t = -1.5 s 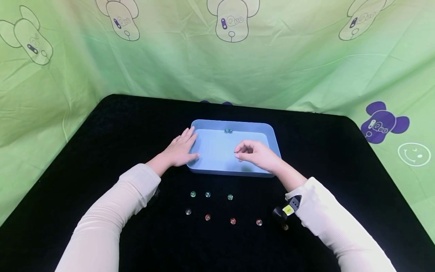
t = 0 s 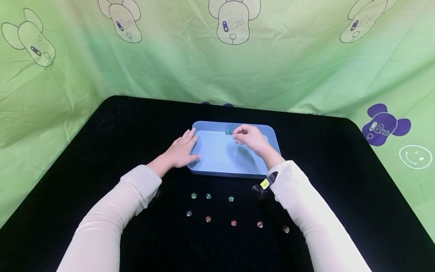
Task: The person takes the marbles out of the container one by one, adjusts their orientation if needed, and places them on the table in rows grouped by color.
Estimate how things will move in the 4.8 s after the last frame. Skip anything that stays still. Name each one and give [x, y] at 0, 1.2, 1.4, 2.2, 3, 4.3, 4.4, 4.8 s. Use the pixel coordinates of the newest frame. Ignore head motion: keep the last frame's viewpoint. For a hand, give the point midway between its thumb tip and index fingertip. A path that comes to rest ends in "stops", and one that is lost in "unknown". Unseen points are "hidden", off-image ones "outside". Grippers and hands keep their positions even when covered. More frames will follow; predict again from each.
green glass marble: [230, 132] [230, 132] [230, 132] [230, 132] [231, 132] [241, 137] stops
right hand: [244, 135] [246, 128] [246, 128] [244, 131] [244, 134] [253, 135] [254, 135] [250, 138]

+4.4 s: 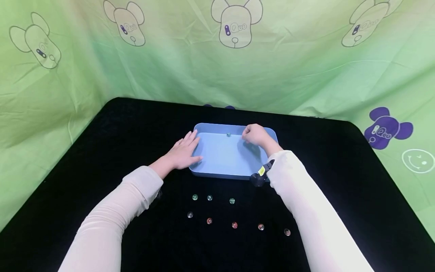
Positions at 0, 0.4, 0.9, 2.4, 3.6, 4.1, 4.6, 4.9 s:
green glass marble: [243, 140] [241, 142] [237, 145] [249, 175] [256, 199] [257, 203] stops
right hand: [255, 137] [252, 140] [249, 145] [260, 176] [266, 200] [268, 204] stops

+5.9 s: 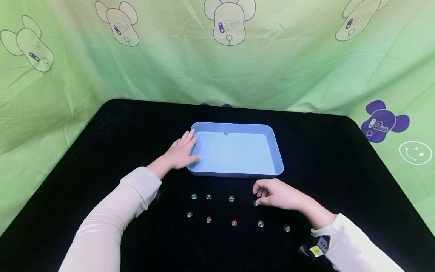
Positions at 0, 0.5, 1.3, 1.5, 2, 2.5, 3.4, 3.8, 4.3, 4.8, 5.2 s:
right hand: [267, 199] [264, 186] [259, 164] [257, 160] [252, 149] [248, 140] [242, 131] [244, 128] [242, 128] [241, 131] [240, 132]

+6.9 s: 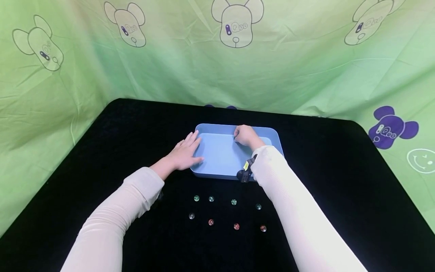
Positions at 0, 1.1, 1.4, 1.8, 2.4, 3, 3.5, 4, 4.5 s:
green glass marble: [235, 140] [241, 140] [242, 142] [242, 149] [252, 157] [266, 169] [275, 185] [278, 200] hidden
right hand: [247, 139] [253, 141] [253, 143] [254, 149] [264, 158] [278, 170] [286, 187] [290, 201] unknown

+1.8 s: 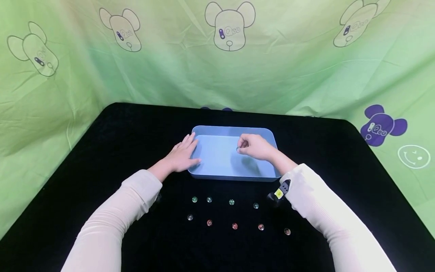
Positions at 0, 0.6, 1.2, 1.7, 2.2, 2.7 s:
green glass marble: [238, 150] [247, 157] [262, 168] [271, 183] [274, 198] hidden
right hand: [250, 149] [259, 157] [273, 169] [282, 186] [286, 199] unknown

